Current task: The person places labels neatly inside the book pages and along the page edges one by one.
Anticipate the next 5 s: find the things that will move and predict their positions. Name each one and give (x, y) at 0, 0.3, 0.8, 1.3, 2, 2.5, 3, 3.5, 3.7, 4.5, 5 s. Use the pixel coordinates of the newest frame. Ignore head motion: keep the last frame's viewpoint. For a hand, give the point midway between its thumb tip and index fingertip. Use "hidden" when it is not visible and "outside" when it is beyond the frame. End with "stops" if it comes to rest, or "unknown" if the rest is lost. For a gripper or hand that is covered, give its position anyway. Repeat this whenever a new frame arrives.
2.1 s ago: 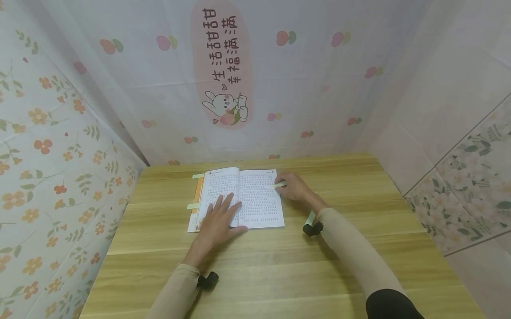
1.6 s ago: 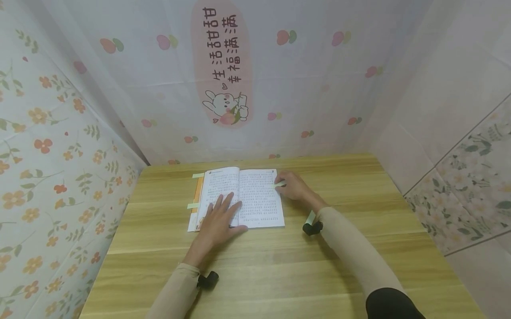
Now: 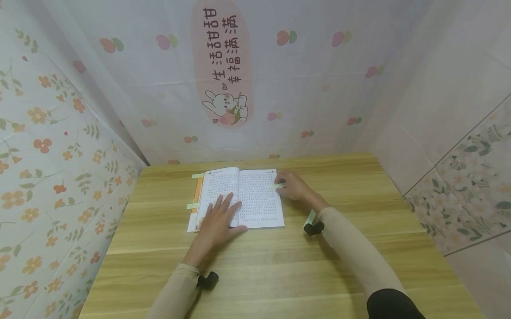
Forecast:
right hand: (279, 187) (280, 188) (280, 190) (277, 192) (276, 195) (275, 195) (274, 195) (273, 197) (273, 198) (276, 196) (279, 196)

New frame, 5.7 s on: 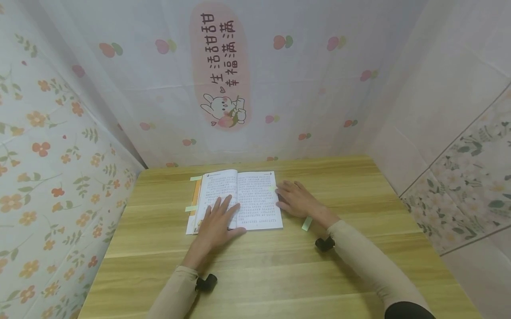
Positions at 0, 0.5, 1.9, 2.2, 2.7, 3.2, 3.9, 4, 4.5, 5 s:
right hand: (280, 198) (280, 204) (279, 221) (279, 220) (279, 220) (280, 220) (280, 220) (280, 219) (278, 217) (276, 215)

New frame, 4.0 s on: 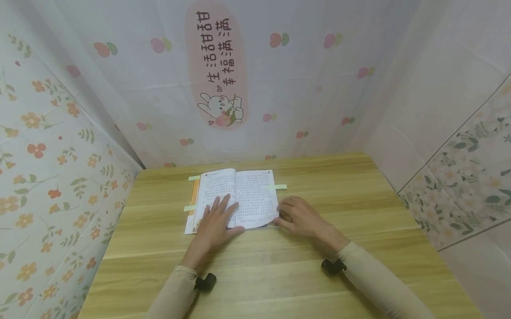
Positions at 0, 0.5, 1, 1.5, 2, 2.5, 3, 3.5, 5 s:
right hand: (279, 218) (277, 215) (274, 214) (270, 213) (265, 214) (259, 214) (251, 214) (244, 215) (237, 223)

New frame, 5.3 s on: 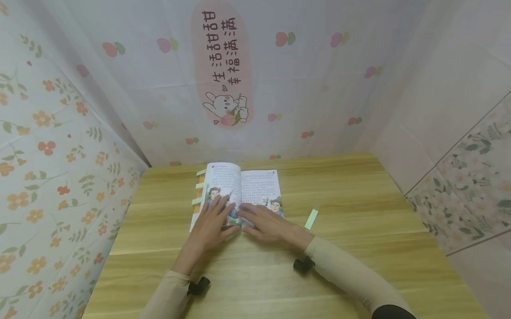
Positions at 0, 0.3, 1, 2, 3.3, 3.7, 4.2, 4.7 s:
right hand: (241, 222) (242, 223) (248, 224) (287, 218) (313, 220) stops

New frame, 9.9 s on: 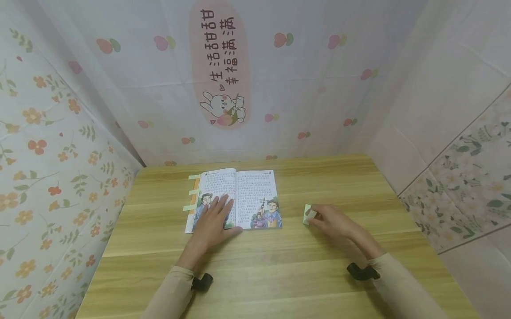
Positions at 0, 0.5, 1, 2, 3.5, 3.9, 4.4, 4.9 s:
pale green sticky label: (309, 214) (310, 215) (307, 209) (291, 197) (280, 189) (278, 187) stops
right hand: (311, 221) (312, 221) (308, 212) (290, 198) (279, 191) (278, 190) stops

